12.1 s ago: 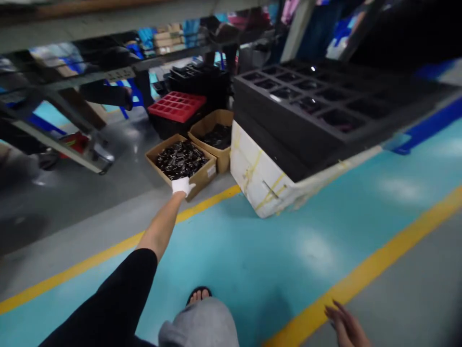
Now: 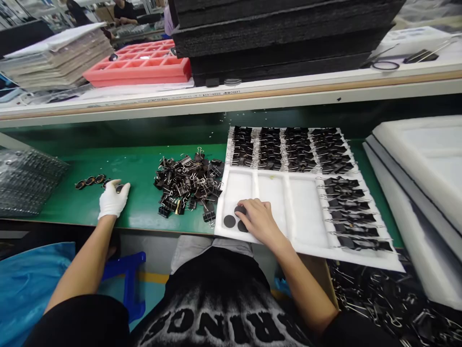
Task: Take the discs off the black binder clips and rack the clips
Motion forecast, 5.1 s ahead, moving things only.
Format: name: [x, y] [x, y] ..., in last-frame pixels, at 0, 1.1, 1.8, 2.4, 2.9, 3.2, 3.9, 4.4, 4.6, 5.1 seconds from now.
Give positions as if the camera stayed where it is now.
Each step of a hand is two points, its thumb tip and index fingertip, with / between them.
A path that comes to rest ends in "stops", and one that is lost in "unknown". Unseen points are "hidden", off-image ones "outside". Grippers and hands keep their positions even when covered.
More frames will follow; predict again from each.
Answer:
black round disc: [240, 209] [203, 162] [212, 165] [222, 170] [220, 168] [218, 167] [209, 184] [209, 187] [216, 172] [206, 185]
round watch case with copper interior: [119, 187] [204, 163] [215, 169] [224, 173] [220, 178] [218, 180] [212, 187] stops
left hand: [129, 186]/[119, 182] [197, 158]/[206, 150] [204, 159]/[202, 160] [132, 172]/[134, 171] [160, 160]/[156, 166] [151, 149]/[145, 158] [206, 192]/[188, 185] [206, 190]/[188, 188] [202, 186]/[187, 186] [172, 163]/[165, 175]
right hand: [239, 210]/[238, 208] [201, 164]/[213, 157] [215, 170]/[219, 168] [221, 170]/[225, 167] [219, 169]/[223, 168] [216, 168]/[218, 167] [208, 187]/[208, 186] [208, 186]/[208, 188] [213, 174]/[213, 174] [206, 185]/[207, 184]

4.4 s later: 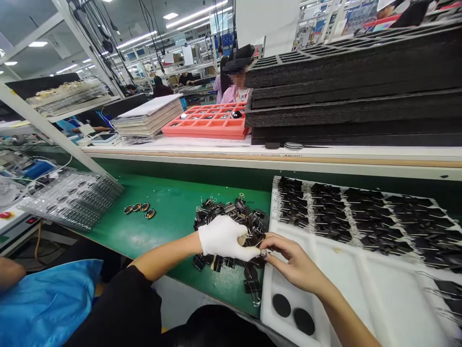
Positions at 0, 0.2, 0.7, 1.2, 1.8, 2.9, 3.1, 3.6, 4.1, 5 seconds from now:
black round disc: [265, 252] [274, 235] [264, 249] [250, 226] [200, 196] [197, 205] [193, 200] [233, 207] [272, 231] [284, 229]
round watch case with copper interior: [265, 254] [265, 253] [265, 252] [225, 218] [200, 198] [197, 206] hidden hidden hidden hidden
black binder clip: hidden hidden [223, 207] [177, 209] [181, 205] [184, 207] [180, 205] [218, 209] [262, 229] [290, 241]
left hand: [258, 252]/[236, 242] [253, 245]/[235, 240] [222, 210]/[213, 221] unknown
right hand: [264, 251]/[262, 251] [272, 237]/[267, 233] [264, 251]/[261, 246] [244, 224]/[243, 216] [200, 202]/[197, 197] [195, 213]/[192, 205] [194, 207]/[191, 201] [225, 216]/[231, 201] [261, 240]/[262, 231] [279, 233]/[273, 230]

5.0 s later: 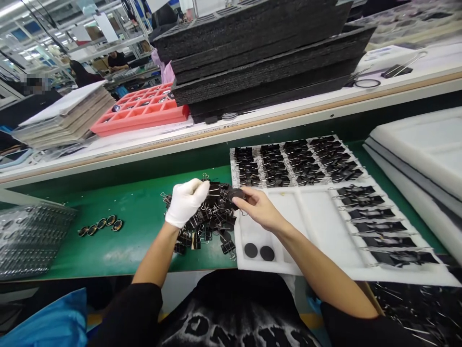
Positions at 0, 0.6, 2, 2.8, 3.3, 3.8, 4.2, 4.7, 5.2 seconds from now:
black round disc: [236, 195] [242, 201] [317, 189] [319, 194] stops
black round disc: [250, 250] [250, 250] [250, 250] [250, 250] [250, 250] [254, 255] [252, 248] [235, 236] [219, 236]
round watch case with copper interior: [111, 220] [111, 220] [111, 220] [110, 225] [127, 218] [157, 213] stops
round watch case with copper interior: [102, 224] [102, 224] [102, 224] [113, 221] [121, 220] [147, 214] stops
round watch case with copper interior: [92, 229] [92, 229] [92, 229] [92, 229] [92, 229] [119, 225] [139, 221] hidden hidden
round watch case with copper interior: [83, 231] [83, 231] [83, 231] [83, 231] [83, 231] hidden hidden hidden [146, 226]
black binder clip: [237, 203] [252, 204] [324, 189] [329, 193] stops
black binder clip: [219, 192] [230, 198] hidden [310, 195] stops
left hand: [208, 183]/[199, 198] [218, 188]/[217, 194] [322, 198]/[305, 185] [104, 226]/[99, 223] [141, 220]/[135, 214] unknown
right hand: [231, 200]/[229, 198] [233, 202]/[231, 200] [294, 231]/[293, 222] unknown

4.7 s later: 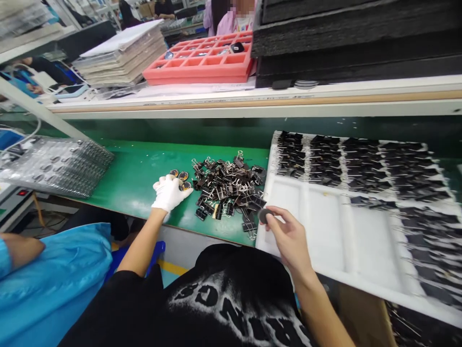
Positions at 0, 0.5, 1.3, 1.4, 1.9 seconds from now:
black round disc: [266, 216] [250, 211] [263, 219] [263, 216] [294, 219]
black round disc: [292, 244] [292, 244] [257, 224] [256, 222] [284, 224]
round watch case with copper interior: hidden [175, 183] [260, 215] [260, 215] [295, 220]
left hand: [191, 190]/[182, 186] [185, 182]/[181, 179] [259, 213]/[261, 204] [262, 216]/[265, 206] [266, 195]/[255, 193]
right hand: [268, 214]/[267, 210] [252, 217]/[252, 213] [261, 226]/[269, 209] [262, 224]/[262, 212] [298, 218]/[291, 218]

